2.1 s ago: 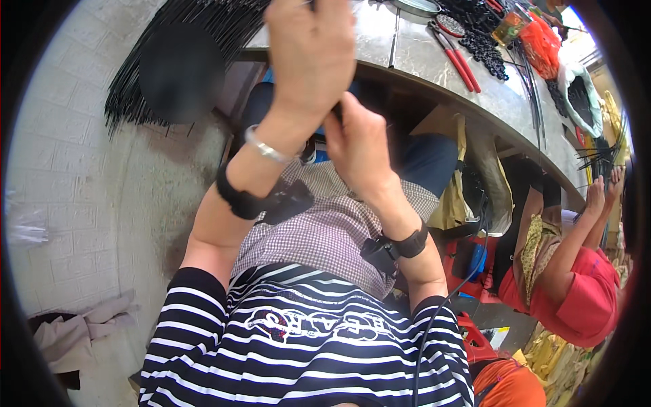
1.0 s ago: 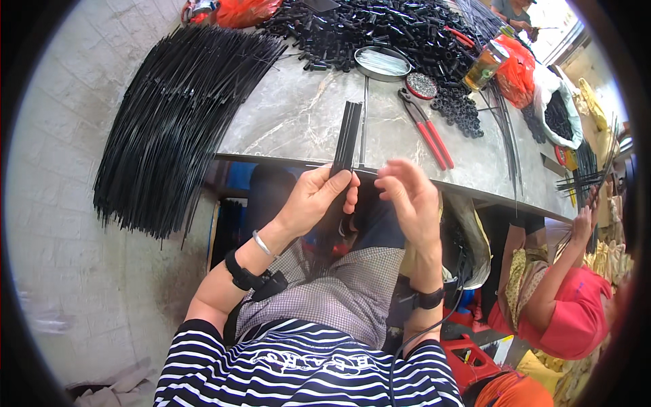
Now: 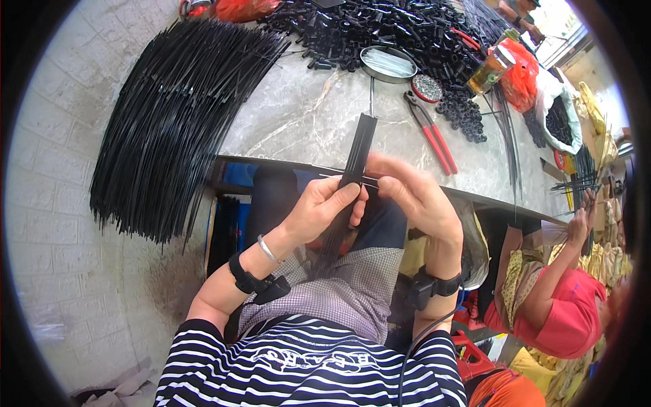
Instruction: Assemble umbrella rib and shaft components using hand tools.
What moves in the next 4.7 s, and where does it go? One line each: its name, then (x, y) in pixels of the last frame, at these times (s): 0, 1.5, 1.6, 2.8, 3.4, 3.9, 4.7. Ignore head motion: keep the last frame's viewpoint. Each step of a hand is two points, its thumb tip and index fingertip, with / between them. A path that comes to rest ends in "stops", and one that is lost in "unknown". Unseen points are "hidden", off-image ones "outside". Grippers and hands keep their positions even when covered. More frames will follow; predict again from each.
bundle of black umbrella ribs with wires: (349, 189) (340, 233) (340, 233) (346, 230) (351, 233) (355, 232) (340, 240)
black plastic umbrella runner: hidden hidden hidden hidden (319, 67) (340, 143) (334, 177)
left hand: (356, 187)/(366, 199) (329, 187)/(331, 187) (327, 187)/(330, 186) (334, 192)/(331, 186) (320, 75)/(315, 68) (334, 136)/(345, 140) (329, 175)/(343, 178)
right hand: (379, 180)/(368, 173) (334, 231)/(329, 227) (334, 231)/(329, 227) (341, 229)/(336, 224) (350, 229)/(345, 227) (353, 232)/(348, 228) (340, 234)/(333, 230)

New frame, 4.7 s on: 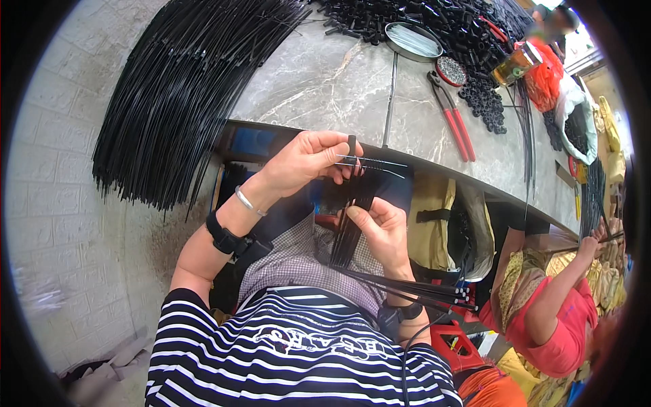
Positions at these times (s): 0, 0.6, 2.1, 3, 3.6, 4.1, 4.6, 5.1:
bundle of black umbrella ribs with wires: (352, 216) (354, 214) (350, 220) (346, 223) (344, 222) (351, 226) (380, 200) (341, 211)
black plastic umbrella runner: (352, 150) (356, 152) (349, 162) (344, 173) (342, 172) (360, 188) (391, 167) (373, 170)
left hand: (346, 147)/(360, 152) (351, 150)/(364, 152) (346, 180)/(355, 162) (334, 184)/(348, 169) (333, 183)/(348, 167) (350, 197)/(363, 183) (381, 176)/(388, 142) (360, 168)/(366, 163)
right hand: (352, 210)/(345, 204) (352, 209)/(347, 203) (341, 218)/(339, 215) (350, 209)/(348, 196) (346, 208)/(342, 197) (357, 218)/(344, 207) (387, 196)/(380, 184) (355, 212)/(357, 199)

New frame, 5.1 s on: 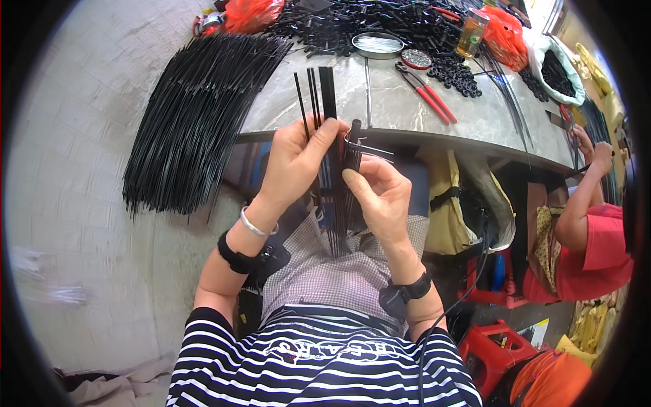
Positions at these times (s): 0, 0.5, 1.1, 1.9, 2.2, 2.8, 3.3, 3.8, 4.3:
bundle of black umbrella ribs with wires: (334, 173) (326, 185) (334, 183) (327, 185) (324, 181) (324, 180) (322, 189) (322, 188) (324, 195)
black plastic umbrella runner: (354, 135) (346, 145) (361, 140) (344, 143) (343, 144) (336, 140) (330, 155) (332, 150) (332, 160)
left hand: (335, 126)/(344, 128) (333, 136)/(340, 130) (332, 141)/(350, 132) (338, 164)/(341, 140) (335, 170)/(341, 138) (337, 163)/(336, 141) (328, 177)/(332, 155) (334, 174)/(337, 154) (331, 183)/(338, 159)
right hand: (348, 175)/(348, 165) (340, 184)/(340, 173) (352, 178)/(353, 168) (341, 180)/(340, 172) (340, 180)/(337, 172) (338, 177)/(342, 166) (339, 191)/(333, 177) (334, 189)/(337, 175) (344, 194)/(336, 183)

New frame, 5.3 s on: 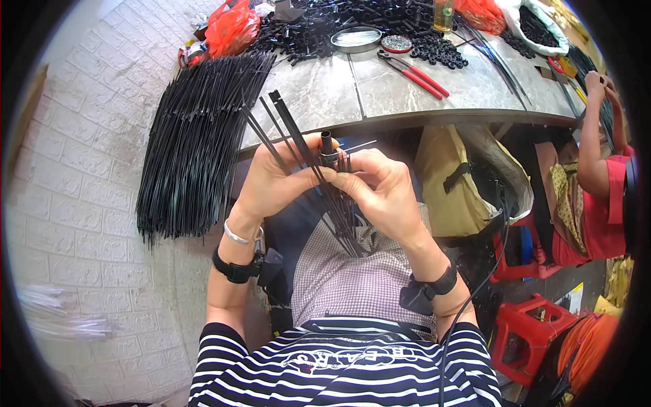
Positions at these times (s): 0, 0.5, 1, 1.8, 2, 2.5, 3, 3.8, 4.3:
black plastic umbrella runner: (328, 148) (334, 135) (340, 133) (332, 145) (324, 154) (320, 146) (321, 146) (324, 146) (318, 146)
left hand: (328, 173)/(333, 144) (329, 158)/(336, 135) (341, 157)/(341, 135) (331, 169)/(335, 146) (328, 173)/(333, 154) (321, 165)/(327, 141) (329, 172)/(329, 142) stops
right hand: (335, 175)/(335, 165) (344, 167)/(338, 158) (348, 167)/(348, 154) (337, 176)/(341, 166) (331, 187)/(331, 179) (330, 178)/(328, 170) (332, 175)/(333, 170) (335, 178)/(336, 171) (329, 180)/(329, 172)

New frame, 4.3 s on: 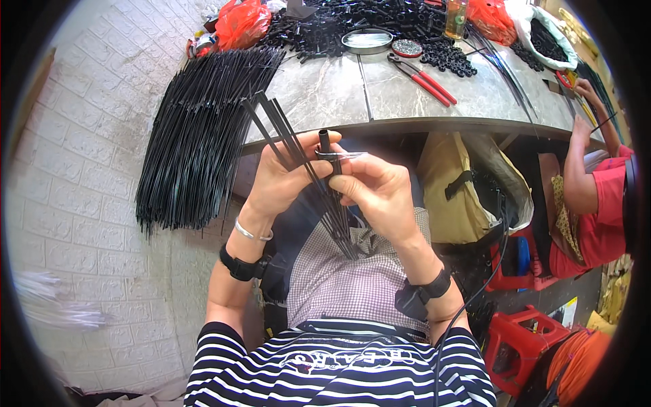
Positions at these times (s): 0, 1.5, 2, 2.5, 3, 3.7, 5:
left hand: (333, 170)/(338, 139) (322, 161)/(328, 135) (318, 161)/(325, 133) (319, 160)/(328, 133) (321, 160)/(327, 132) (320, 160)/(326, 134) (319, 161)/(330, 137)

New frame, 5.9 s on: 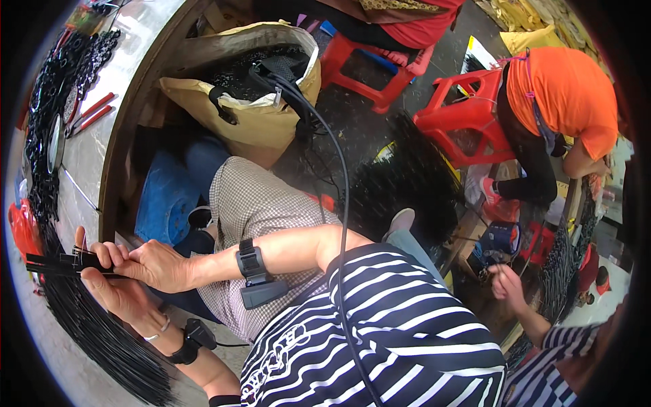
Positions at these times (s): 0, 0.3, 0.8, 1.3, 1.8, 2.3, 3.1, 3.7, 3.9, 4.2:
bundle of black umbrella ribs with wires: (107, 270) (106, 269) (122, 315) outside (90, 341) (96, 310) (95, 291) (91, 280) (93, 292) (102, 310)
black plastic umbrella runner: (77, 260) (75, 261) (71, 334) hidden (81, 335) (90, 302) (89, 284) (85, 272) (91, 286) (101, 304)
red-handled pliers: (86, 117) (86, 117) (86, 117) (86, 117) (86, 117) (86, 117) (99, 107) (117, 215) (142, 265) (154, 283)
left hand: (82, 282)/(84, 226) (77, 275)/(84, 233) (65, 336)/(63, 316) unknown
right hand: (116, 268)/(133, 273) (115, 269)/(133, 275) (133, 256)/(129, 254) (151, 240)/(149, 238) (108, 339)/(74, 293) (97, 308)/(90, 287) (97, 120)/(98, 94) (117, 228)/(120, 221) (138, 277)/(147, 270) (147, 291)/(159, 289)

